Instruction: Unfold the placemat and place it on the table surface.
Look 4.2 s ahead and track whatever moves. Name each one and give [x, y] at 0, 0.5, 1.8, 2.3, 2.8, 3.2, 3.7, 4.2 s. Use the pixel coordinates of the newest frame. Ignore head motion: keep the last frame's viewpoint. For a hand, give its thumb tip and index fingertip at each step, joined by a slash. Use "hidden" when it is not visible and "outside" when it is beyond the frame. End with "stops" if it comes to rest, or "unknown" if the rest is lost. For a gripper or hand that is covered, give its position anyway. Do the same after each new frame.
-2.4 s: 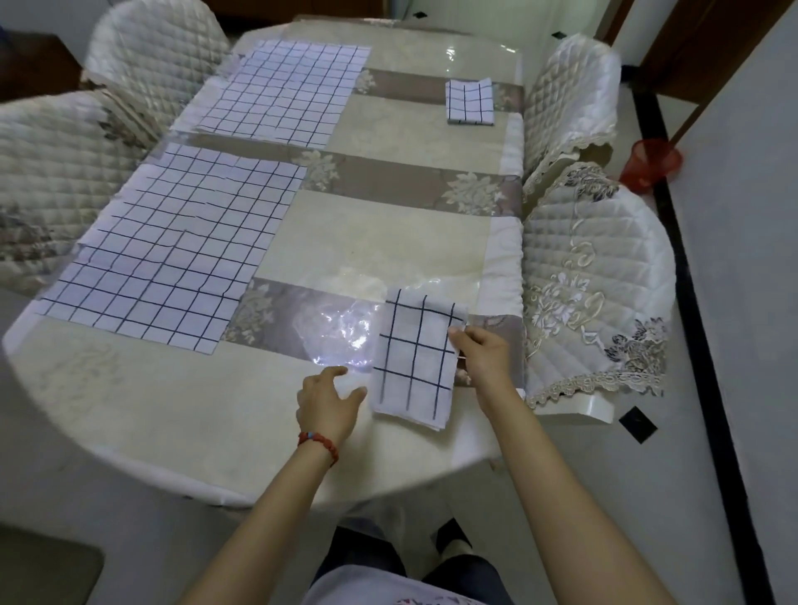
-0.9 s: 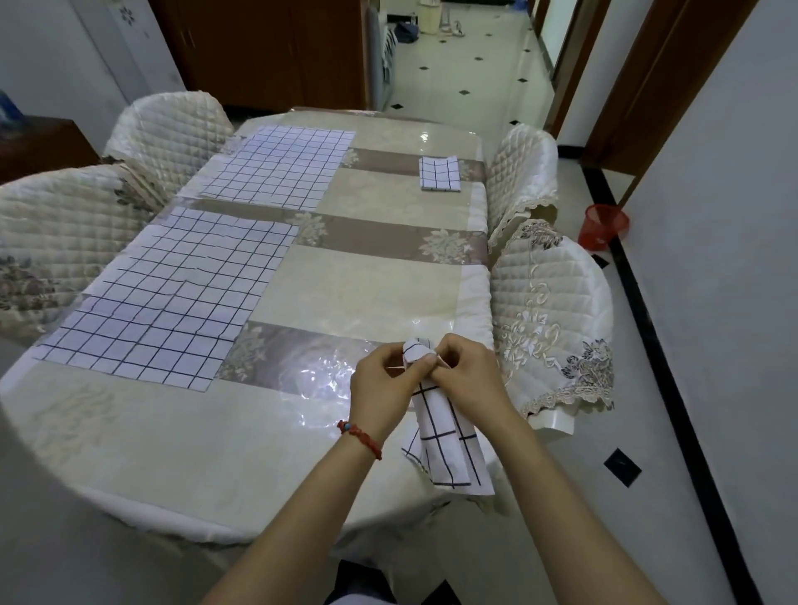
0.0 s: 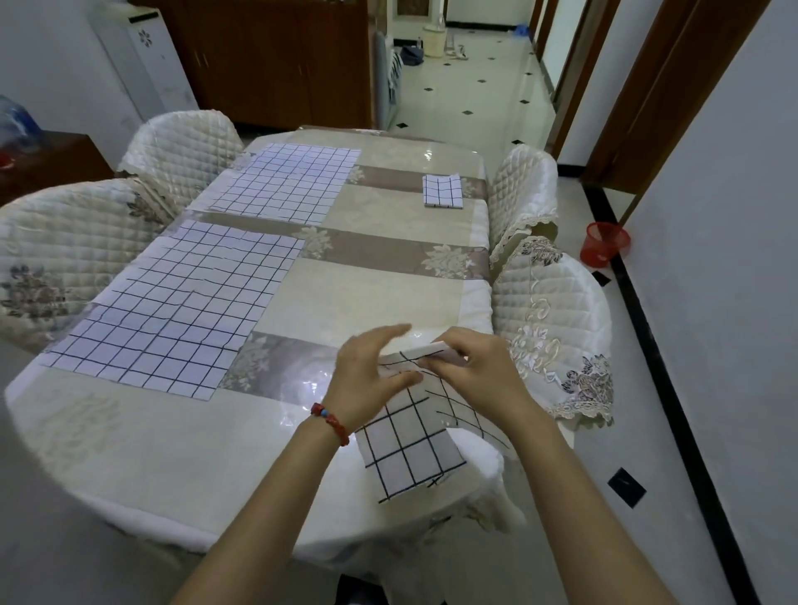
white grid-pattern placemat: [421, 418] [387, 406] [394, 410] [319, 258] [372, 252] [387, 294] [387, 319] [420, 326]
left hand: [426, 373]/[412, 328] [358, 329]/[358, 330] [309, 316]/[314, 320] [165, 215]/[179, 225] [210, 337]/[212, 341] [300, 420]/[302, 420] [370, 436]/[385, 423] [449, 420]/[460, 420]
right hand: [419, 358]/[429, 359] [478, 379]/[476, 378] [420, 301]/[424, 305] [407, 154]/[409, 156] [454, 165]/[454, 164] [475, 240]/[477, 230] [456, 271]/[448, 270] [462, 269]/[454, 271]

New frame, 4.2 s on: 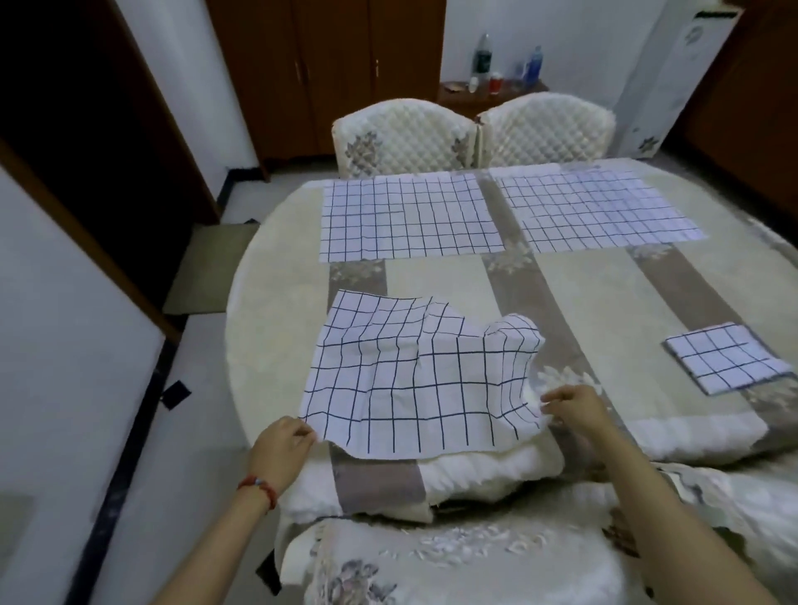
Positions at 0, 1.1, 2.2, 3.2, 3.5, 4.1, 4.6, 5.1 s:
white grid-pattern placemat: [421, 378] [418, 349] [431, 359] [427, 347] [433, 342] stops
left hand: [313, 434]/[314, 445] [310, 317]/[305, 329] [317, 322]/[313, 332] [338, 316]/[325, 311] [412, 339]/[406, 331] [413, 331]/[400, 318] [413, 334]/[398, 309] [440, 357]/[421, 336]
right hand: [548, 413]/[541, 405] [532, 302]/[530, 313] [533, 311]/[538, 322] [516, 297]/[523, 301] [428, 325]/[429, 311] [434, 300]/[436, 286] [485, 351]/[499, 330] [496, 352]/[510, 332]

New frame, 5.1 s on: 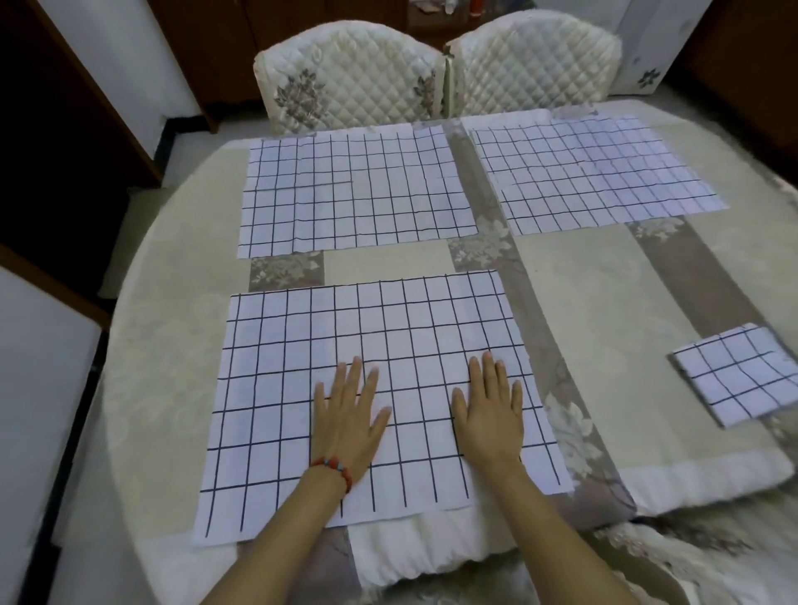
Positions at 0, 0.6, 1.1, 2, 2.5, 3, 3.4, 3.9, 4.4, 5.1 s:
white grid-pattern placemat: [738, 373] [738, 373] [696, 377] [720, 336] [712, 292] [779, 328] [762, 330] [739, 296] [728, 297] outside
left hand: [386, 401]/[366, 363] [606, 399]/[556, 366] [704, 362]/[684, 364] outside [761, 194]/[725, 180] outside outside [742, 221]/[699, 175] outside outside
right hand: [461, 389]/[481, 354] [668, 336]/[675, 308] [788, 368]/[794, 364] outside outside outside outside outside outside outside

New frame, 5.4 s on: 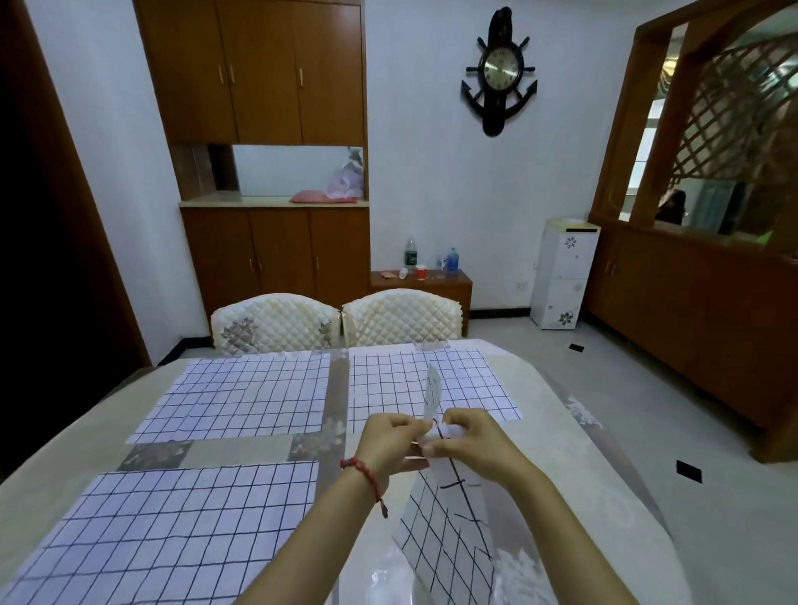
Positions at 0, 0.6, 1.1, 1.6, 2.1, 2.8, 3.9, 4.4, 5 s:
white grid-pattern placemat: [446, 505] [451, 448] [445, 415] [459, 482] [459, 506] [456, 517] [455, 538] [453, 523] [453, 523]
left hand: [430, 419]/[432, 431] [356, 393]/[357, 401] [327, 364]/[327, 364] [354, 532]/[357, 526] [365, 546]/[360, 547] [348, 524]/[342, 532] [436, 534]/[418, 506] [436, 535]/[417, 506] [343, 461]/[328, 473]
right hand: [421, 448]/[452, 443] [522, 373]/[520, 377] [579, 376]/[578, 372] [601, 529]/[588, 516] [603, 549]/[583, 534] [559, 502]/[562, 509] [523, 443]/[529, 448] [463, 488]/[467, 468] [460, 496]/[464, 474]

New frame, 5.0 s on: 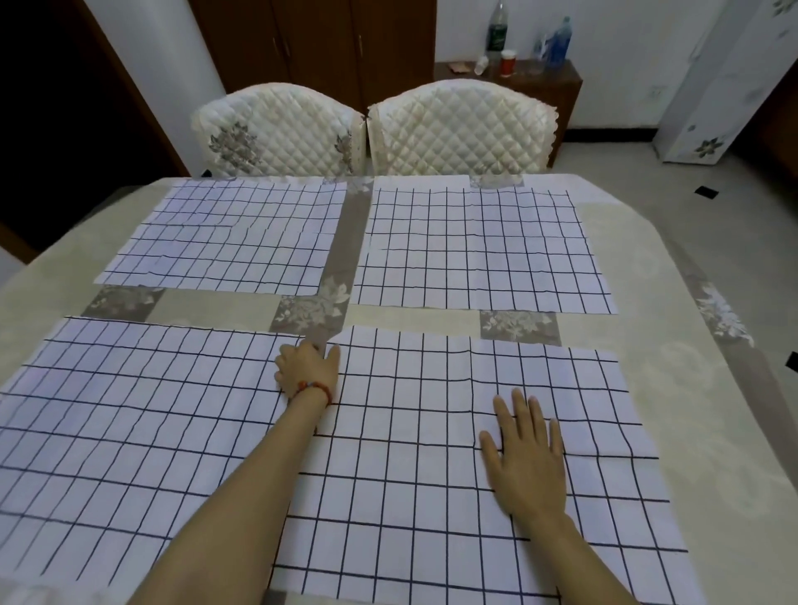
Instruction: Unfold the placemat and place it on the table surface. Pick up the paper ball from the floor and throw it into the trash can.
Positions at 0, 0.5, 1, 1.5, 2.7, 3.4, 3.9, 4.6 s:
left hand: [334, 347]/[316, 357] [365, 353]/[351, 333] [446, 440]/[425, 400] [448, 447]/[425, 405] [425, 462]/[399, 408] outside/[452, 553] outside outside
right hand: [486, 430]/[501, 392] [486, 430]/[499, 391] [489, 434]/[504, 394] [444, 426]/[439, 395] [546, 452]/[563, 411] outside unknown

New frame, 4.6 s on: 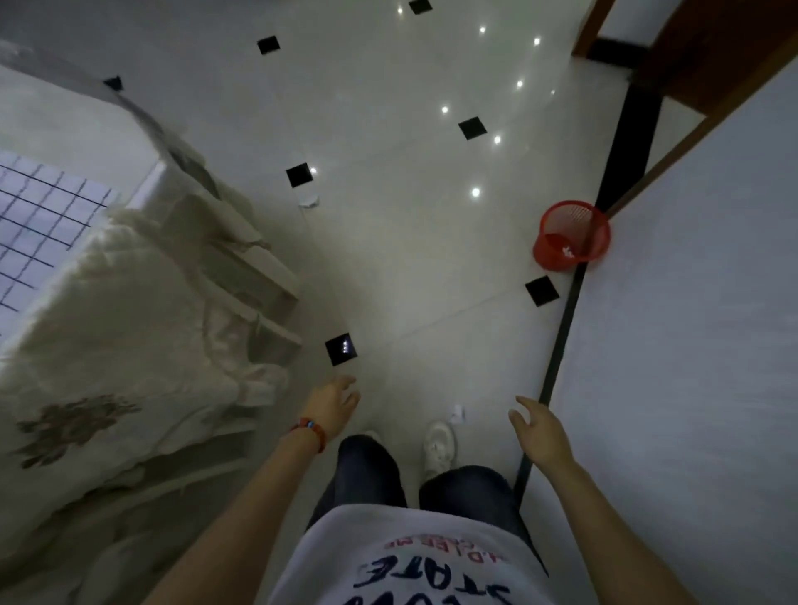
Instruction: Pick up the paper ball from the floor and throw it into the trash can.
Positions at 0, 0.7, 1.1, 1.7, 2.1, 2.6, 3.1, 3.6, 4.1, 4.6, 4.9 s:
crumpled white paper ball: [458, 413] [458, 413] [456, 418] [453, 420] [471, 385] [502, 322] [457, 221] [403, 116] [321, 38] [298, 58] [294, 91]
left hand: [356, 391]/[352, 376] [392, 388]/[389, 385] [382, 411]/[379, 409] [386, 401]/[383, 399] [396, 364]/[393, 363] [382, 298]/[381, 297] [297, 194]/[301, 200] [261, 95]/[265, 111] [231, 91]/[241, 97] [210, 87]/[218, 96] [249, 123]/[253, 133]
right hand: [509, 409]/[515, 396] [472, 406]/[479, 400] [452, 414]/[456, 401] [455, 406]/[454, 406] [476, 371]/[474, 367] [510, 300]/[508, 298] [448, 187]/[449, 186] [389, 71]/[387, 75] outside/[301, 1] [267, 17]/[270, 24] [266, 61]/[268, 67]

